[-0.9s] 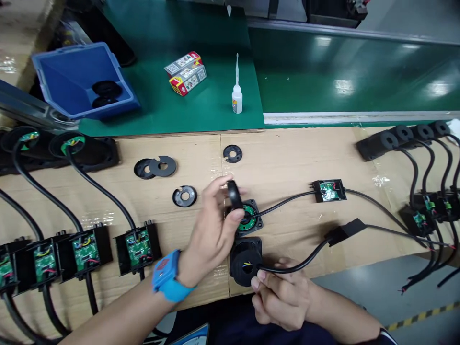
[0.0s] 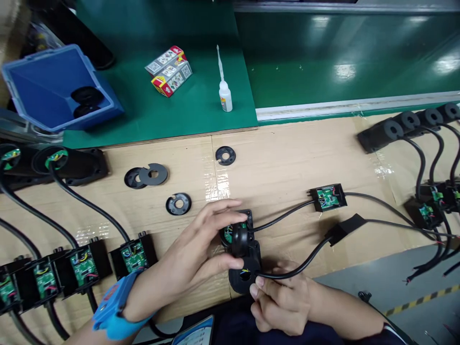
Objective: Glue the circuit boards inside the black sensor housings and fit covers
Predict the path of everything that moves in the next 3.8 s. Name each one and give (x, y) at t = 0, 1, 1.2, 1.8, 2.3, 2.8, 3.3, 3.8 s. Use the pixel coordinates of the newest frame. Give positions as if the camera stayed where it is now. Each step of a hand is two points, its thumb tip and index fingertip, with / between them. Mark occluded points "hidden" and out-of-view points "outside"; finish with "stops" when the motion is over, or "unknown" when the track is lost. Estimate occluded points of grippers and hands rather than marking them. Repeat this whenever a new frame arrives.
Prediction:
black round slotted cover: (239, 239) (236, 221) (235, 221) (236, 231) (237, 226) stops
left hand: (240, 260)/(244, 219) (243, 226)/(240, 204) (239, 234)/(238, 207) (240, 247)/(247, 216) (244, 245)/(247, 215) (231, 247)/(249, 220) (249, 216)/(256, 208) (246, 222)/(254, 215)
right hand: (258, 304)/(258, 297) (253, 311)/(257, 299) (255, 308)/(257, 299) (253, 310)/(257, 300) (253, 315)/(257, 304) (231, 317)/(241, 248) (230, 303)/(239, 249) (229, 289)/(238, 248)

